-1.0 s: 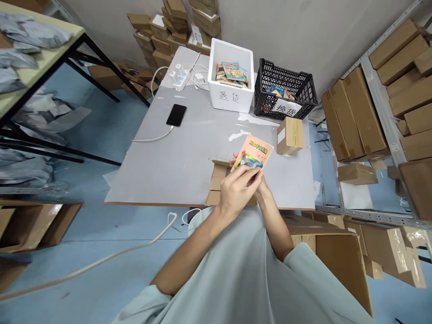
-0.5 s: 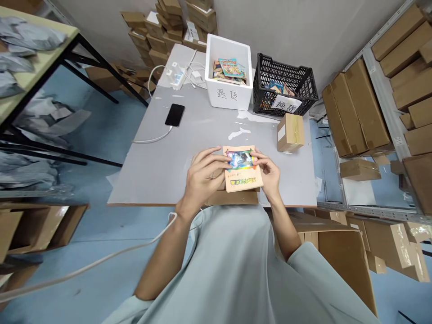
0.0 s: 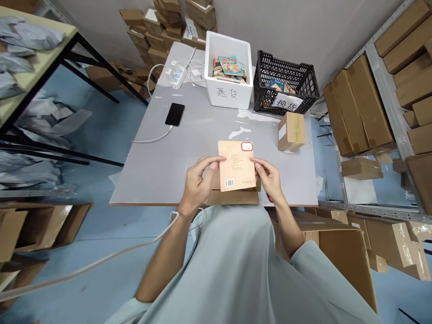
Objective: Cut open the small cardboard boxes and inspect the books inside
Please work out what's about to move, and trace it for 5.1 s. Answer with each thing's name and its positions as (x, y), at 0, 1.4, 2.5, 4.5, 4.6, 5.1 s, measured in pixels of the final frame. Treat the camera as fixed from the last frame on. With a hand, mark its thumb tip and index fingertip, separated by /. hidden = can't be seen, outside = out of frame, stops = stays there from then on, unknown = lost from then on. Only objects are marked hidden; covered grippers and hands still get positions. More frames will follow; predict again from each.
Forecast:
opened small cardboard box: (235, 195) (235, 195) (235, 186) outside outside outside
left hand: (218, 164)/(222, 161) (234, 159)/(231, 161) (211, 171)/(210, 174) unknown
right hand: (255, 165)/(250, 158) (243, 157)/(238, 156) (259, 174)/(259, 176) unknown

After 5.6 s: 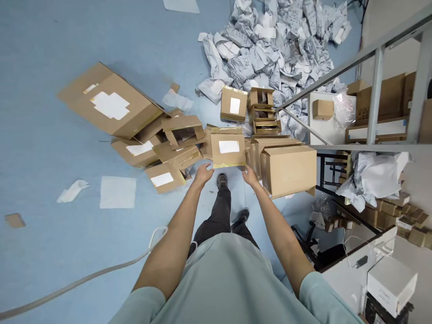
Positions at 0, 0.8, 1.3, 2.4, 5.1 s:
left hand: (218, 168)/(216, 164) (329, 304)/(323, 296) outside outside outside
right hand: (240, 171)/(240, 166) (331, 308)/(321, 292) outside outside outside

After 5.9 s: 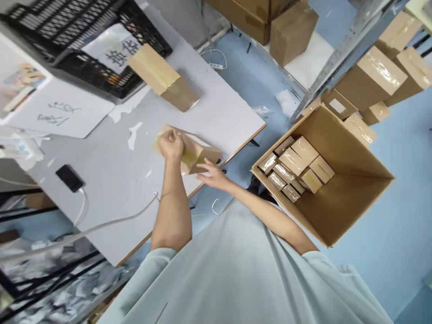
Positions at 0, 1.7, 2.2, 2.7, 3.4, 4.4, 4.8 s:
cardboard box with yellow tape: (188, 150) (182, 160) stops
cardboard box with taped center seam: hidden (288, 171) (313, 145) (213, 126) (207, 134) stops
narrow cardboard box with yellow tape: (311, 181) (311, 181) (311, 181) (311, 181) (311, 181) (306, 178) (298, 175)
right hand: (192, 176)/(192, 168) (296, 180)/(295, 180) (330, 187)/(341, 170) (223, 149)/(224, 139) (311, 182)/(308, 182) (307, 193)/(309, 192) (303, 187)/(305, 189)

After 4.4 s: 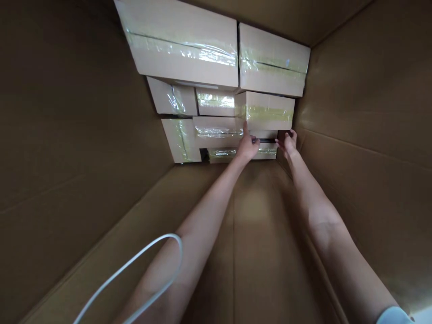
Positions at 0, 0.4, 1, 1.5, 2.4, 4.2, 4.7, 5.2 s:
narrow cardboard box with yellow tape: (267, 112) (248, 124) hidden hidden hidden hidden hidden hidden
larger cardboard box with shiny tape: (218, 131) (218, 131) hidden hidden hidden (221, 133) (220, 136) (226, 171)
right hand: (286, 134)/(288, 130) (273, 138)/(279, 139) unknown

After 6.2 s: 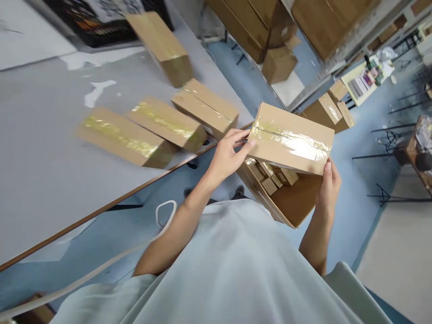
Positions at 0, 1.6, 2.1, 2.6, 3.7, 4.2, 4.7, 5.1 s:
cardboard box with yellow tape: (125, 138) (109, 136) (74, 114) (4, 69) (11, 68) stops
cardboard box with taped center seam: (206, 107) (206, 107) (206, 107) (206, 107) (158, 89) (130, 67) (112, 44) (115, 46)
narrow cardboard box with yellow tape: (168, 123) (168, 123) (168, 123) (168, 123) (127, 109) (93, 86) (73, 62) (69, 56)
larger cardboard box with shiny tape: (292, 139) (59, 162) (15, 137) hidden outside stops
left hand: (256, 140)/(258, 132) (109, 182)/(64, 196) (48, 161)/(1, 167) unknown
right hand: (329, 163)/(327, 152) (149, 149)/(165, 151) (109, 133)/(121, 138) (37, 90)/(65, 102) (181, 104)/(188, 99) (155, 91)/(165, 85) (140, 69)/(155, 67) (153, 52)/(163, 43)

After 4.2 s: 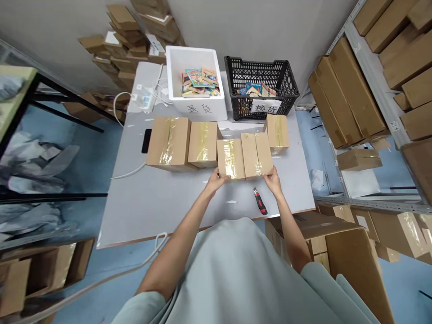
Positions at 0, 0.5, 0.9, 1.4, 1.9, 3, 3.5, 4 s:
small yellow-taped box with white label: (277, 133) (277, 133) (278, 131) (284, 138) (271, 199) (214, 203) (212, 207) (212, 206)
cardboard box with taped center seam: (257, 154) (255, 138) stops
narrow cardboard box with yellow tape: (230, 158) (230, 141) stops
left hand: (232, 175)/(225, 168) (237, 160)/(223, 154) (236, 167)/(233, 160) (233, 196)/(232, 192) (216, 196)/(217, 191) unknown
right hand: (262, 173)/(268, 165) (260, 156)/(267, 150) (272, 141)/(280, 136) (281, 146)/(295, 142) (269, 217)/(285, 206) (220, 223)/(234, 206) (226, 211)/(229, 203) (228, 218)/(232, 210)

